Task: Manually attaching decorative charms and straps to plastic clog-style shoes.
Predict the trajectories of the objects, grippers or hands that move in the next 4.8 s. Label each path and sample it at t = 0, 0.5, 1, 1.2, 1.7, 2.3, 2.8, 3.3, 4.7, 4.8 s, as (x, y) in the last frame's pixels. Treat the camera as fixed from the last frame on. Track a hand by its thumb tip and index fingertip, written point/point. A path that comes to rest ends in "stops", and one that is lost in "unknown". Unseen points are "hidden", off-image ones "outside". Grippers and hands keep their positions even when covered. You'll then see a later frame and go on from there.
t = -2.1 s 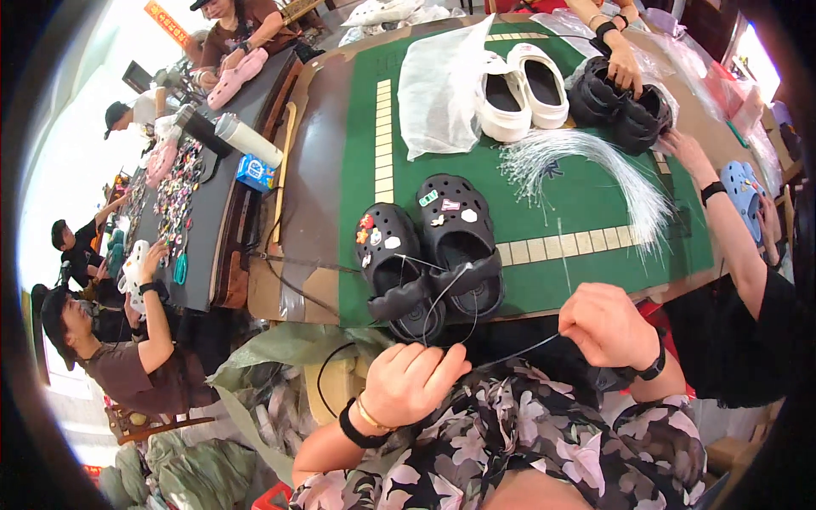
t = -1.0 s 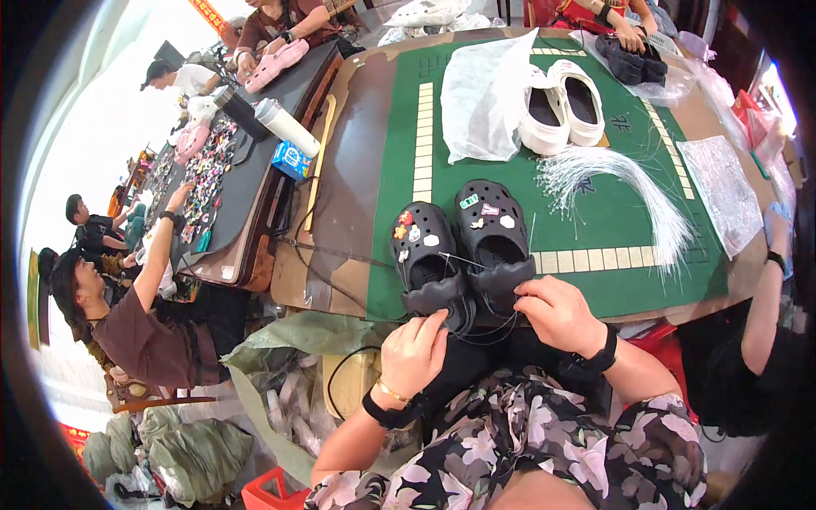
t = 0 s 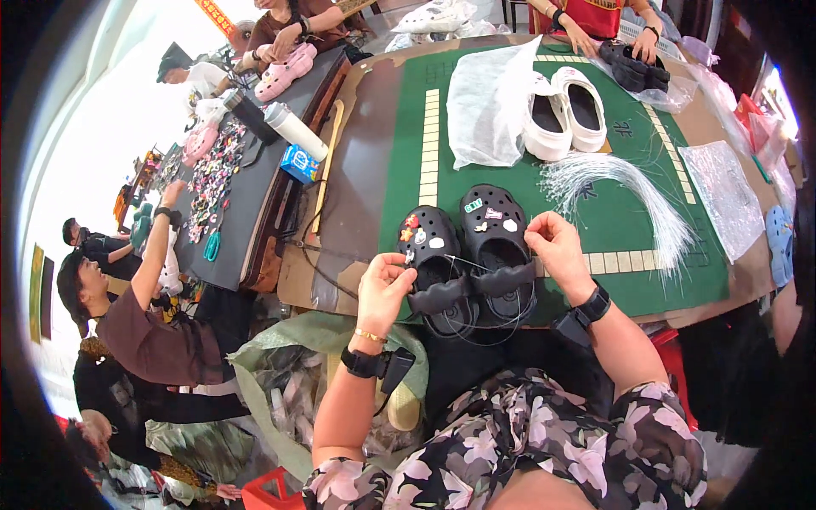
thin clear plastic tie: (478, 340) (477, 340) (457, 252) (456, 256) (454, 261) stops
left hand: (414, 270)/(407, 260) (408, 262)/(408, 259) (441, 257)/(440, 240) (447, 260)/(444, 237) (448, 262)/(440, 245) (446, 261)/(443, 240) (446, 262)/(445, 253) (442, 264)/(444, 259) stops
right hand: (527, 236)/(528, 232) (516, 229)/(519, 223) (473, 248)/(474, 242) (468, 255)/(469, 250) (466, 261)/(467, 257) (465, 261)/(468, 256) (466, 264)/(467, 261) (465, 263)/(467, 260) (467, 266)/(472, 262) (467, 266)/(473, 263)

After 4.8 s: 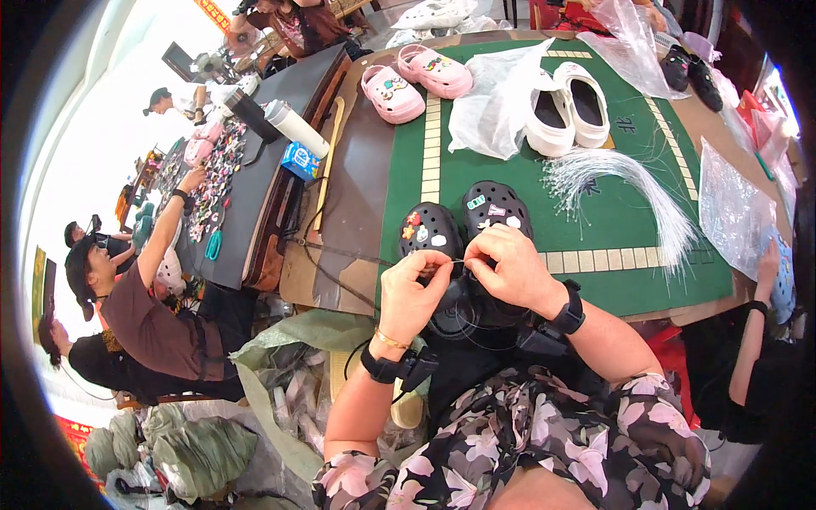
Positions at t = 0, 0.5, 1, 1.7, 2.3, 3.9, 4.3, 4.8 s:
black clog with red and white charms: (449, 283) (449, 283) (428, 272) (587, 215) (669, 156) hidden hidden hidden
black clog with green and white charms: (496, 217) (496, 217) (495, 240) (646, 231) (711, 166) hidden hidden hidden
pink clog with green charms: (393, 94) (393, 94) (393, 94) (393, 94) (393, 94) (413, 89) (419, 97) (384, 137)
pink clog with cartoon charms: (435, 71) (435, 71) (435, 71) (435, 71) (435, 71) (449, 69) (434, 60) (446, 173)
left hand: (447, 266)/(446, 260) (380, 236)/(383, 232) (405, 261)/(403, 255) (398, 264)/(396, 256) (404, 264)/(400, 256) (456, 277)/(436, 249) (456, 275)/(437, 247) (416, 248)/(405, 231)
right hand: (471, 264)/(477, 261) (475, 271)/(480, 240) (474, 309)/(472, 287) (663, 183)/(653, 148) (689, 180)/(687, 169) (421, 73)/(424, 69) (432, 86)/(435, 75) (458, 130)/(455, 124)

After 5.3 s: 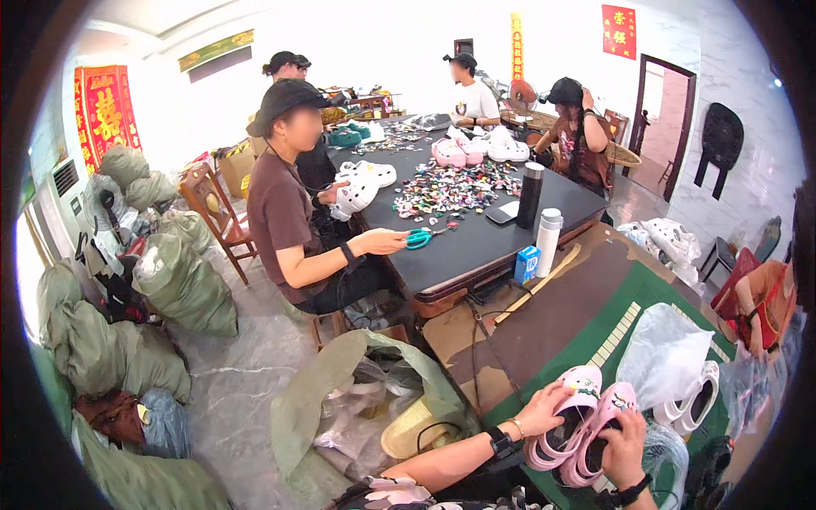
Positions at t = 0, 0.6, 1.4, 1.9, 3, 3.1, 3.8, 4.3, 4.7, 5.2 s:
bundle of white plastic ties: (669, 446) (669, 446) (669, 446) (669, 446) (669, 446) (669, 446) (669, 446) (672, 466) (661, 455) (654, 423)
thin clear plastic tie: hidden hidden hidden hidden hidden (632, 480) (603, 505) (609, 505) (600, 506) (599, 487)
left hand: (560, 420)/(572, 390) (543, 425)/(560, 399) (548, 464)/(554, 455) (556, 441)/(569, 432) (579, 452)/(597, 439) (578, 452)/(596, 440) (584, 509)/(609, 501) (599, 508)/(613, 499) outside/(604, 502) (592, 489)/(601, 482)
right hand: (602, 451)/(603, 440) (614, 451)/(627, 429) (587, 483)/(593, 473) (608, 460)/(621, 445) (641, 478)/(643, 479) (631, 482)/(632, 484) outside (654, 480)/(682, 457) (660, 454)/(664, 450) (656, 408)/(659, 406)

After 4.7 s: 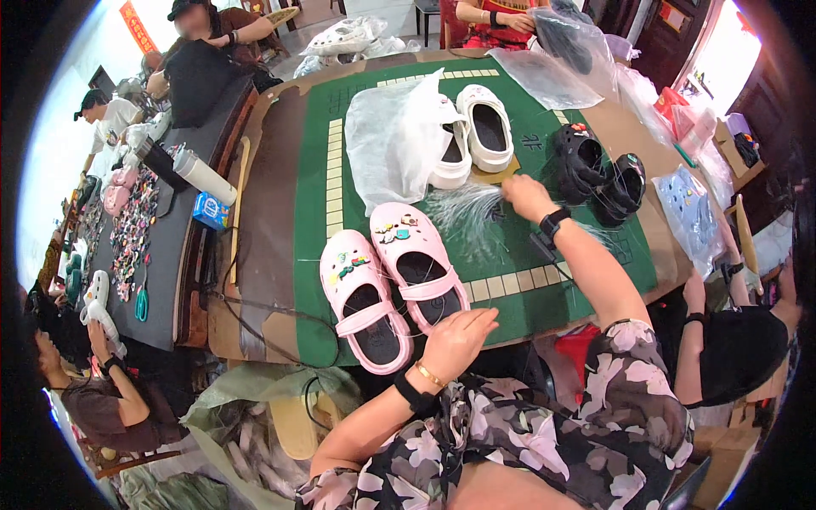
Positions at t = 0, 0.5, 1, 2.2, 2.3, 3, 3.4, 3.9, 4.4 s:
bundle of white plastic ties: (513, 199) (469, 183) (487, 178) stops
thin clear plastic tie: (497, 316) (473, 303) (480, 311) (428, 354) (426, 352) (377, 331) (374, 328) (425, 318) (423, 295)
left hand: (493, 328)/(495, 311) (467, 312)/(467, 298) (475, 320)/(475, 305) (411, 361)/(421, 358) (412, 358)/(422, 353) (339, 323)/(340, 313) (334, 311)/(341, 310) (393, 285)/(393, 279) (428, 272)/(429, 277)
right hand: (512, 197)/(511, 191) (457, 171)/(458, 166) (472, 228)/(449, 207) (460, 333)/(442, 320) (446, 359)/(429, 346) (393, 340)/(399, 348) (394, 339)/(394, 339) (469, 363)/(458, 354) (431, 359)/(427, 354)

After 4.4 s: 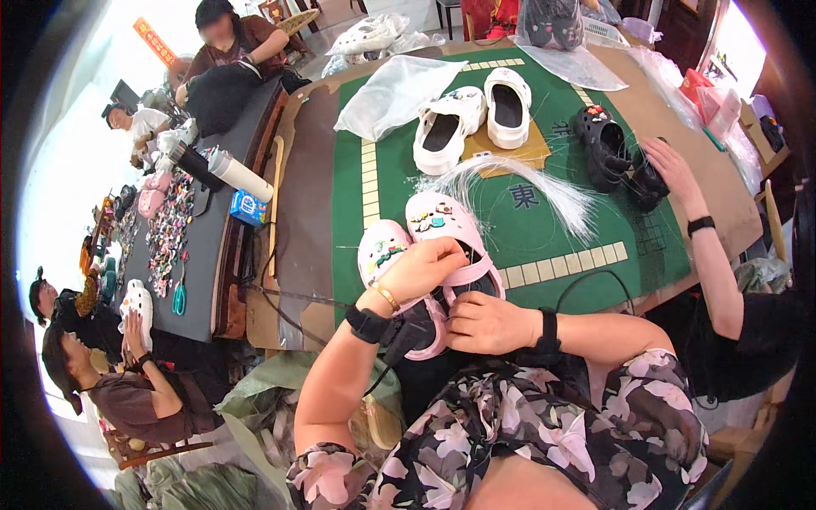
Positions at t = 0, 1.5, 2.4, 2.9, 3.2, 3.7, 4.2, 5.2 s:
thin clear plastic tie: (456, 280) (443, 256) (443, 260) (438, 276) (436, 274) (433, 274) (432, 276) (442, 286)
left hand: (461, 258)/(462, 263) (434, 259)/(434, 256) (438, 268)/(437, 267) (437, 278)/(434, 286) (438, 280)/(434, 289) (434, 283)/(427, 281) (432, 280)/(428, 282) (442, 291)/(436, 288)
right hand: (464, 344)/(460, 338) (453, 259)/(449, 256) (451, 261)/(446, 254) (446, 277)/(441, 271) (444, 276)/(439, 272) (442, 282)/(439, 273) (441, 283)/(441, 274) (443, 300)/(444, 285)

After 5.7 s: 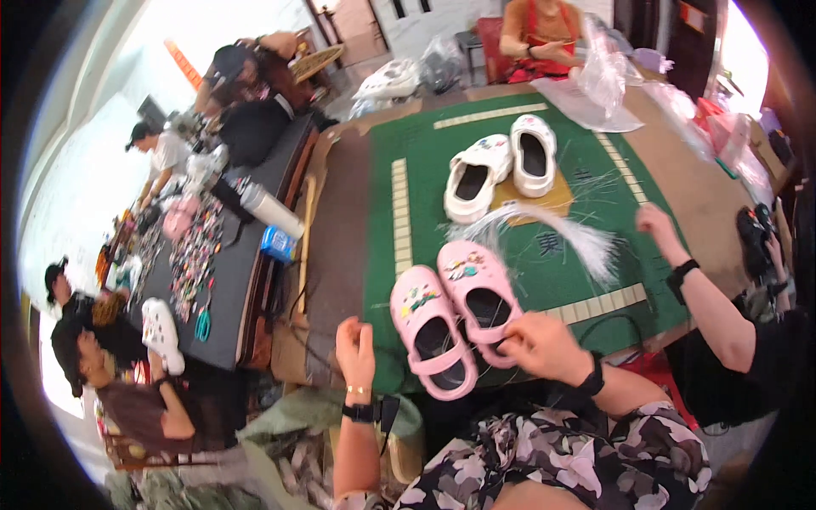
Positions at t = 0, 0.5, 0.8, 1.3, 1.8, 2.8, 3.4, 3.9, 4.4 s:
pink clog with green charms: (432, 331) (432, 331) (443, 339) (617, 187) (629, 177) stops
pink clog with cartoon charms: (482, 302) (483, 299) (482, 299) (624, 162) (662, 195) stops
white clog with dark colorful charms: (477, 178) (477, 178) (477, 178) (477, 178) (477, 178) (477, 177) (443, 222) (445, 342) (450, 334)
white clog with pink charms: (533, 156) (533, 156) (533, 156) (533, 156) (533, 156) (532, 144) (471, 152) (461, 266) (479, 272)
left hand: (366, 327)/(356, 319) (383, 343)/(374, 337) (383, 343)/(377, 337) (387, 343)/(383, 340) (386, 346)/(384, 344) (391, 347)/(389, 345) (399, 339)/(390, 332) (454, 365)/(439, 331) (431, 354)/(432, 324)
right hand: (503, 351)/(510, 334) (464, 367)/(456, 327) (464, 354)/(463, 343) (653, 162)/(653, 149) (572, 164)/(572, 146) (490, 172)/(503, 154) (483, 164)/(481, 159) (481, 326)/(469, 314) (481, 336)/(470, 319)

